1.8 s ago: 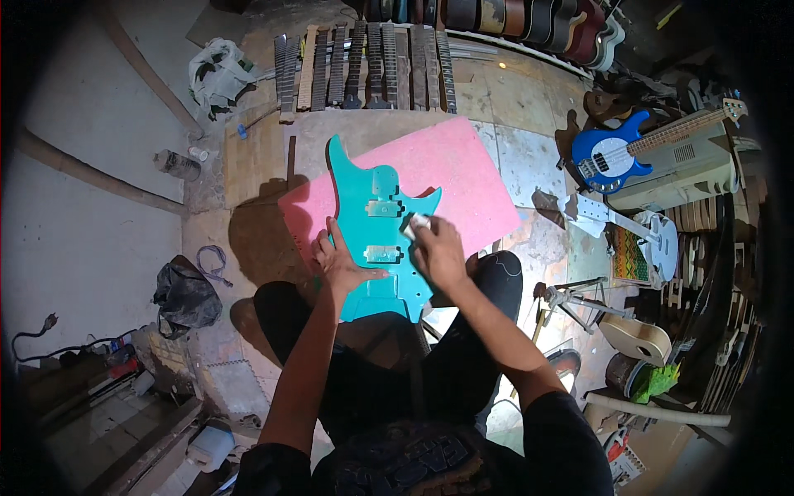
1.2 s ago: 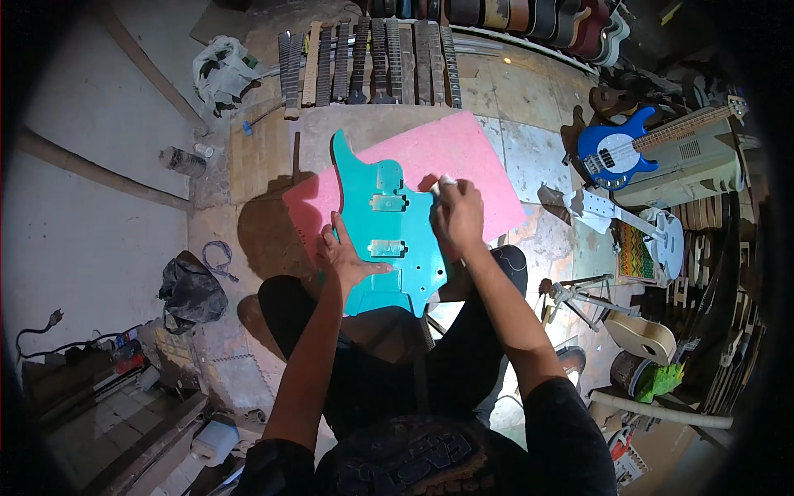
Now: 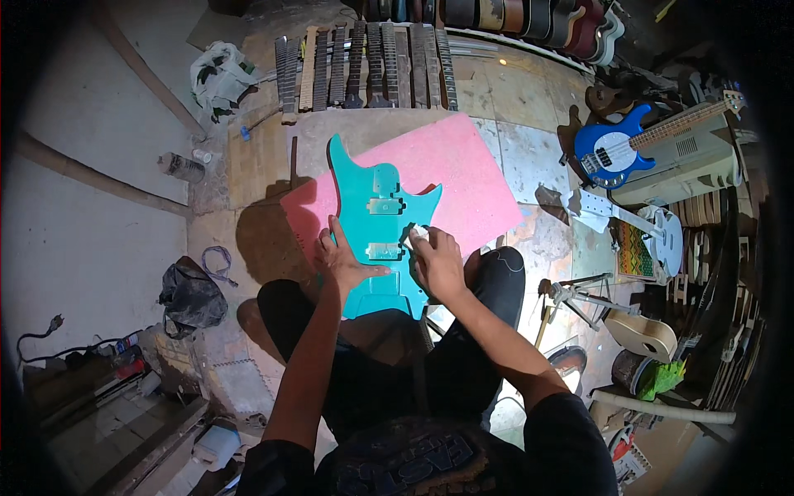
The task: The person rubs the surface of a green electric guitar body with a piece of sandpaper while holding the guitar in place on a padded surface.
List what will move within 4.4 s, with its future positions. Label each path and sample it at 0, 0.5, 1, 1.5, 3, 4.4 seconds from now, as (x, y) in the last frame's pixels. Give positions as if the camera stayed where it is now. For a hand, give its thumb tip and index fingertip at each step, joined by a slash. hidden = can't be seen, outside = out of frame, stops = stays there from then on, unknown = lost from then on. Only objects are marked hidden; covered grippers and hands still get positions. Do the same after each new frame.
white sandpaper block: (418, 236) (414, 246) (421, 235) (407, 248) (485, 243) (485, 239)
left hand: (385, 273)/(332, 217) (385, 273)/(331, 217) (384, 273)/(331, 216) (386, 274)/(331, 217) (452, 248)/(440, 208) (426, 246)/(410, 211)
right hand: (424, 254)/(418, 227) (420, 261)/(412, 238) (424, 250)/(417, 226) (416, 259)/(407, 238) (496, 239)/(496, 222) (494, 235)/(491, 218)

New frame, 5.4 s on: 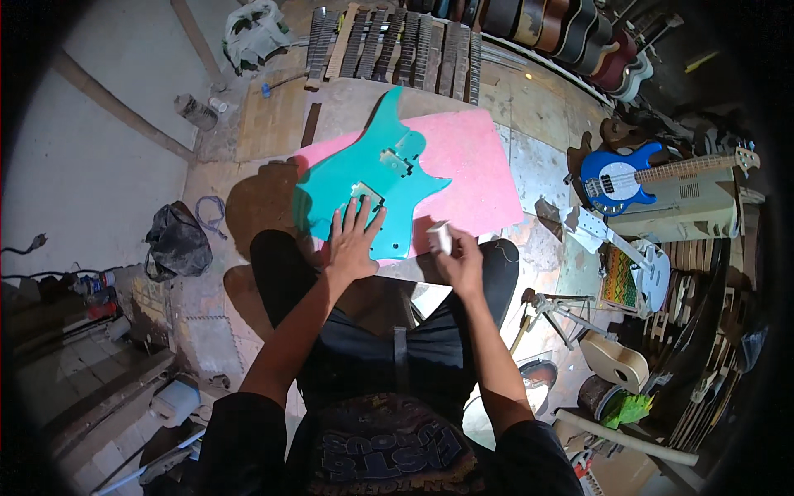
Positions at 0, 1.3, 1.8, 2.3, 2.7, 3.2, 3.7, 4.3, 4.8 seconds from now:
white sandpaper block: (440, 239) (412, 246) (413, 241) (413, 226) (399, 234) (404, 240) (415, 253) (457, 234) (445, 238)
right hand: (442, 248)/(450, 226) (414, 257)/(409, 245) (413, 254)/(411, 244) (410, 248)/(408, 235) (402, 254)/(396, 237) (406, 259)/(399, 241) (418, 267)/(412, 248) (449, 242)/(464, 226) (438, 244)/(454, 224)

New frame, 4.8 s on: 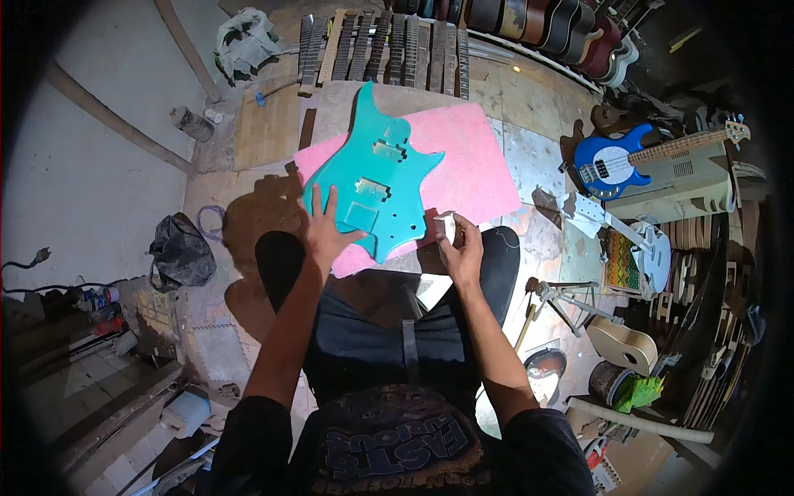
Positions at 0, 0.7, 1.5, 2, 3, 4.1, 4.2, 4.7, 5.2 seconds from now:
white sandpaper block: (447, 228) (428, 210) (400, 218) (403, 211) (403, 249) (414, 231) (433, 219) (427, 227) (410, 244)
left hand: (362, 237)/(331, 185) (378, 246)/(369, 182) stops
right hand: (440, 235)/(454, 214) (424, 227)/(425, 213) (403, 245)/(396, 229) (404, 234)/(398, 219) (408, 261)/(407, 248) (415, 251)/(415, 236) (430, 233)/(432, 219) (430, 237)/(432, 223) (418, 251)/(418, 237)

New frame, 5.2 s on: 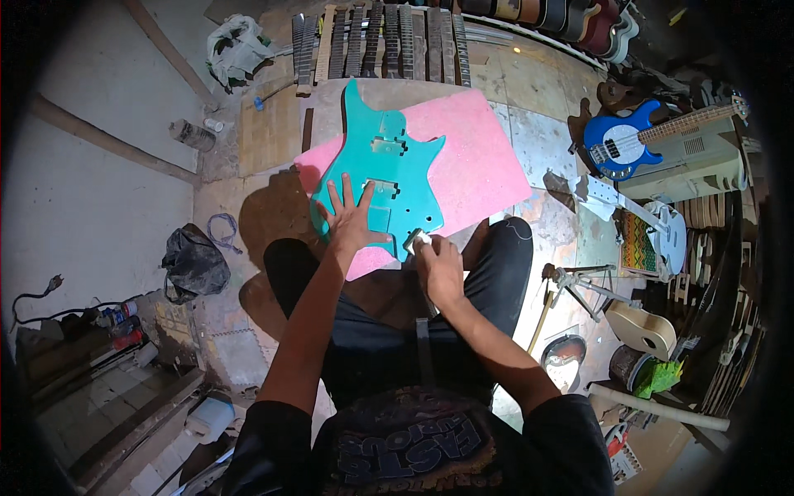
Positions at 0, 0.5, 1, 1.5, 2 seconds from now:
white sandpaper block: (419, 242) (417, 241) (436, 220) (486, 211) (478, 209)
left hand: (388, 245)/(370, 182) (388, 244)/(370, 182) (385, 238)/(366, 185) (452, 256)/(458, 228) (347, 204)/(321, 176)
right hand: (428, 248)/(427, 233) (422, 254)/(421, 242) (436, 238)/(439, 220) (475, 220)/(496, 207) (469, 215)/(489, 201)

